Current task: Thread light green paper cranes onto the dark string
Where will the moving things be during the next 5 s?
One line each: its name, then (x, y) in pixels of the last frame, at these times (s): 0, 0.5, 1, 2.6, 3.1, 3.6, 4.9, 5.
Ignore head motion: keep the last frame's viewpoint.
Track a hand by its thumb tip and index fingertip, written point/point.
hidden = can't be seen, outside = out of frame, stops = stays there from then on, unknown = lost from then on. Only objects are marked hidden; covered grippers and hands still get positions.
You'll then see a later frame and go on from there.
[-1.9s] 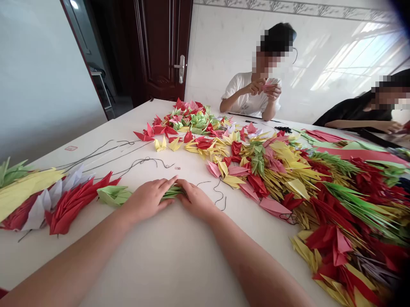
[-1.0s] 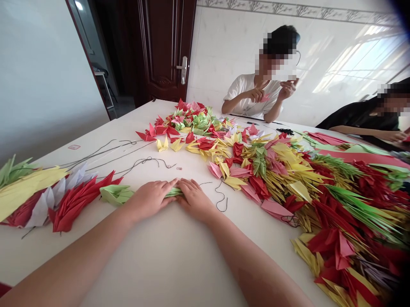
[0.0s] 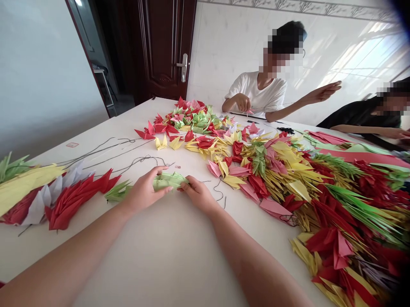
large stack of light green paper cranes: (170, 181) (170, 181) (171, 186) (181, 173) (177, 175) (183, 171) (172, 189) (173, 188)
small stack of light green paper cranes: (118, 192) (118, 192) (118, 192) (145, 173) (138, 167) (143, 174) (164, 214) (164, 214)
left hand: (170, 186)/(167, 168) (170, 183)/(168, 168) (173, 187)/(170, 173) (140, 167)/(136, 177) (132, 159)/(126, 173) (141, 164)/(137, 170) (174, 190)/(172, 190) (174, 187)/(174, 185)
right hand: (182, 184)/(183, 189) (183, 184)/(184, 188) (179, 189)/(185, 194) (188, 177)/(187, 178) (185, 179)/(186, 184) (189, 175)/(191, 179) (177, 189)/(184, 194) (178, 186)/(181, 188)

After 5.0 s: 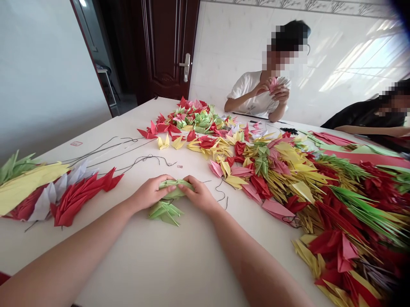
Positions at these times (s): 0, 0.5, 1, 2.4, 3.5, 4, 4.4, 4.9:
large stack of light green paper cranes: (175, 188) (174, 188) (174, 189) (175, 187) (173, 180) (174, 181) (90, 146) (136, 159)
small stack of light green paper cranes: (165, 212) (165, 212) (165, 212) (165, 212) (165, 212) (165, 212) (136, 194) (116, 207)
left hand: (176, 187)/(175, 184) (177, 186)/(177, 183) (176, 186)/(176, 183) (175, 182)/(173, 179) (169, 173)/(166, 174) (173, 181)/(172, 174) (85, 151)/(76, 137) (121, 160)/(121, 152)
right hand: (180, 185)/(183, 187) (182, 184)/(178, 185) (181, 184)/(179, 185) (176, 198)/(177, 176) (186, 180)/(186, 176) (186, 179)/(186, 177) (186, 180)/(184, 174) (180, 187)/(178, 184)

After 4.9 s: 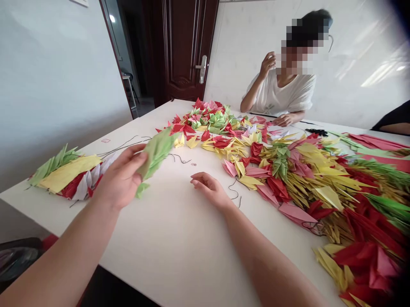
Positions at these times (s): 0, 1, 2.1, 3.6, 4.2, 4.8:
large stack of light green paper cranes: (158, 151) (199, 174) (209, 169) (207, 168) (203, 170) (199, 171)
small stack of light green paper cranes: (142, 189) (174, 202) (172, 189) (174, 191) stops
dark string: (234, 192) (234, 191) (231, 179) (230, 179) (232, 184) (233, 185)
left hand: (146, 151)/(146, 145) (185, 206)/(176, 176) (168, 184)/(167, 184) (177, 198)/(174, 184) (176, 194)/(173, 186) (175, 192)/(173, 188)
right hand: (195, 181)/(192, 179) (204, 170)/(203, 172) (215, 166)/(216, 172) (213, 168)/(213, 173) (209, 171)/(208, 173) (206, 170)/(206, 176)

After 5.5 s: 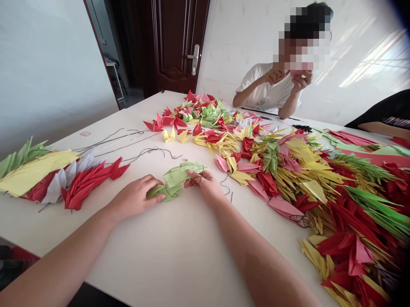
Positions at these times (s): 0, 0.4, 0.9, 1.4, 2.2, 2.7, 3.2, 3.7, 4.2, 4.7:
large stack of light green paper cranes: (182, 174) (187, 170) (185, 177) (185, 180) (180, 178) (195, 163) (182, 171) (187, 168) (201, 161) (186, 167)
small stack of light green paper cranes: (161, 193) (163, 192) (161, 184) (163, 171) (157, 169) (170, 174) (179, 188) (179, 187) (177, 181) (173, 188)
dark string: (225, 184) (226, 184) (225, 185) (225, 183) (224, 185) (225, 185) (224, 185) (224, 184) (219, 170) (224, 184)
left hand: (165, 194)/(163, 187) (164, 195)/(162, 188) (165, 177)/(160, 174) (164, 169)/(163, 159) (173, 183)/(163, 187) (166, 179)/(162, 170) (173, 188)/(168, 175) (172, 186)/(168, 173) (170, 181)/(166, 172) (169, 182)/(166, 174)
right hand: (188, 170)/(187, 176) (194, 167)/(195, 174) (194, 167)/(193, 175) (189, 167)/(190, 177) (185, 174)/(186, 179) (203, 162)/(204, 170) (190, 167)/(191, 173) (195, 165)/(196, 172) (210, 161)/(208, 170) (196, 163)/(198, 172)

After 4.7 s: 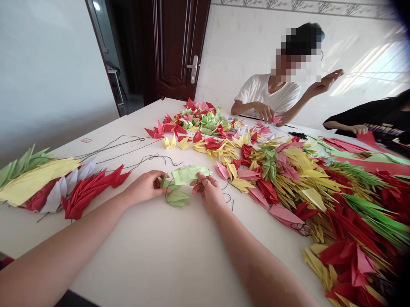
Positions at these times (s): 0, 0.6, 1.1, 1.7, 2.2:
large stack of light green paper cranes: (189, 175) (183, 179) stops
right hand: (198, 172)/(200, 180) (189, 174)/(191, 181) (186, 177)/(187, 182) (186, 180)/(186, 185) (186, 181)/(186, 186)

